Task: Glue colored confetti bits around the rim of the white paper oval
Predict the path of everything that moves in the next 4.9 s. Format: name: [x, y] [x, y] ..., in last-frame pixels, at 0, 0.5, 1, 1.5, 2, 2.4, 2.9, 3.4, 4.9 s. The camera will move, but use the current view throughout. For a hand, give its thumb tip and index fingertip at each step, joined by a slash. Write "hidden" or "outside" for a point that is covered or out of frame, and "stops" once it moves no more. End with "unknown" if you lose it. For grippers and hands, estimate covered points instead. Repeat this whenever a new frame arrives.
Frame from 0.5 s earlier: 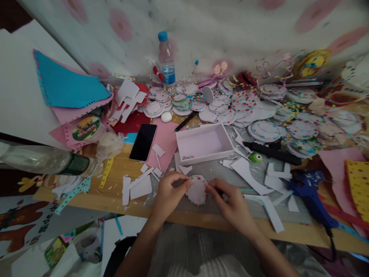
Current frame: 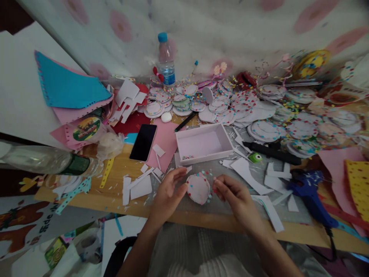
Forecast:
white paper oval with colored confetti trim: [198, 189] [195, 195] [193, 191] [194, 197] [193, 200] [192, 199] [193, 199] [195, 199] [194, 203]
left hand: [186, 182]/[186, 169] [187, 185]/[199, 174] [194, 195]/[192, 171] [204, 218]/[194, 181] [200, 207]/[198, 185] [201, 205]/[196, 184] [201, 200]/[197, 181] [192, 184]/[201, 180] [194, 185]/[200, 184]
right hand: [216, 181]/[216, 194] [216, 181]/[214, 193] [231, 193]/[230, 199] [206, 207]/[201, 204] [208, 211]/[201, 209] [208, 209]/[199, 208] [209, 205]/[202, 206] [211, 205]/[200, 206] [216, 204]/[204, 205]

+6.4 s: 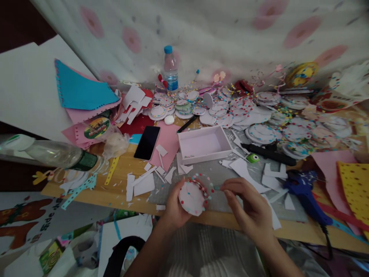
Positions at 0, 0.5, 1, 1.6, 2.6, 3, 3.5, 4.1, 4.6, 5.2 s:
white paper oval with colored confetti trim: [193, 197] [197, 198] [200, 197] [201, 198] [200, 199] [198, 197] [197, 199] [201, 210] [203, 214] [205, 215]
left hand: [185, 178]/[198, 182] [192, 179]/[203, 181] [195, 177]/[203, 180] [195, 182]/[204, 181] [207, 197]/[206, 183] [191, 187]/[202, 181] [190, 174]/[203, 182] [206, 182]/[217, 202] [207, 181]/[226, 220] [206, 180]/[227, 221]
right hand: [226, 193]/[221, 193] [213, 188]/[211, 189] [214, 185]/[210, 188] [211, 187]/[204, 188] [210, 186]/[202, 188] [208, 187]/[201, 188] [217, 200]/[211, 179] [213, 229]/[201, 200] [212, 233]/[200, 204] [215, 233]/[199, 206]

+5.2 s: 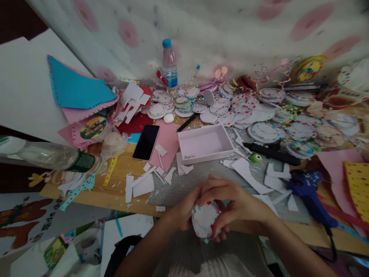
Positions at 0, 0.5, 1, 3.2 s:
white paper oval with colored confetti trim: [206, 219] [194, 189] [201, 174] hidden
left hand: [207, 182]/[228, 225] [188, 167]/[202, 173] [194, 156]/[206, 157] unknown
right hand: [217, 240]/[200, 210] [222, 210]/[212, 167] [221, 194]/[214, 189] [211, 161]/[205, 157]

